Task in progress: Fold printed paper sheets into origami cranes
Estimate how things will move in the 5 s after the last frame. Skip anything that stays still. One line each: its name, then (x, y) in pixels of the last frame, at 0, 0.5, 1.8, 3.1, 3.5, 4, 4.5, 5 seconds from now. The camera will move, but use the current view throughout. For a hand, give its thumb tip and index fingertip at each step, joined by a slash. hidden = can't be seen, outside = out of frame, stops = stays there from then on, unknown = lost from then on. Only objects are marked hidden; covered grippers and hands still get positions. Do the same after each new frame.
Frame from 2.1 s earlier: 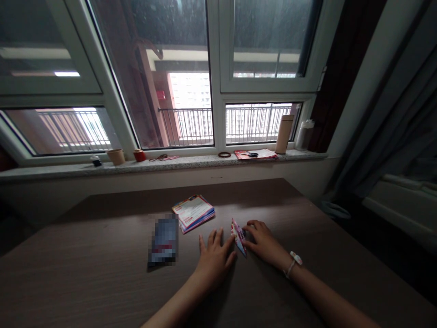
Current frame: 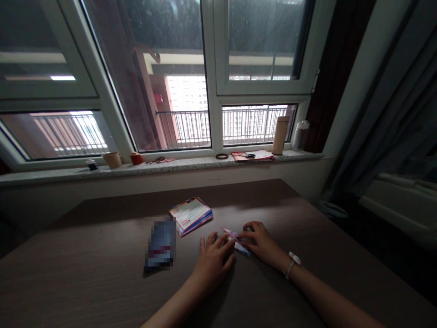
left hand: (230, 258)/(236, 240) (230, 257)/(236, 241) (222, 249)/(223, 246) (224, 251)/(224, 234) (225, 252)/(230, 237) (227, 252)/(233, 240) (228, 250)/(231, 243) (227, 245)/(229, 245)

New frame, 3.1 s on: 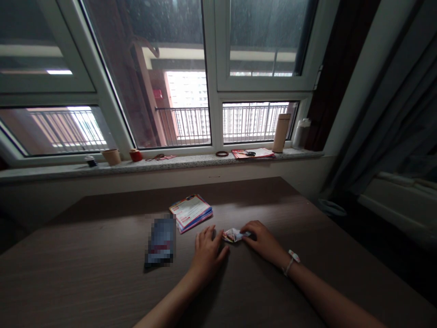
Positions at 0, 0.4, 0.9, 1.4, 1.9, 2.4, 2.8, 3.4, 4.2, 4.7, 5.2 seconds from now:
partly folded printed paper crane: (233, 236) (234, 236) (237, 240) (235, 240) (235, 244) stops
left hand: (223, 247)/(224, 231) (224, 249)/(230, 234) (227, 249)/(233, 237) (228, 246)/(231, 240) (227, 242)/(228, 241) (225, 241)/(226, 230) (227, 242)/(229, 239) (228, 245)/(232, 239) stops

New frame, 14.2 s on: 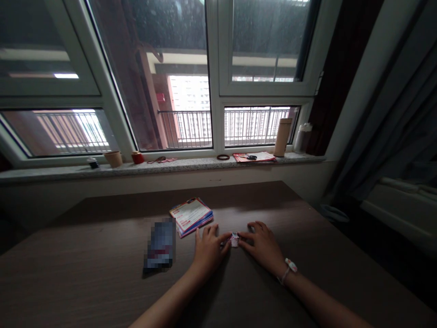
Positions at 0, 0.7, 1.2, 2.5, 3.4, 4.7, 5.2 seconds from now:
left hand: (229, 242)/(231, 234) (228, 242)/(231, 234) (228, 242)/(231, 234) (229, 244)/(230, 237) (227, 242)/(230, 237) (224, 245)/(226, 240) (225, 243)/(225, 243)
right hand: (241, 241)/(239, 234) (239, 244)/(235, 237) (241, 237)/(241, 234) (239, 243)/(240, 239) (239, 243)/(239, 237) (240, 246)/(236, 243) (239, 244)/(236, 243)

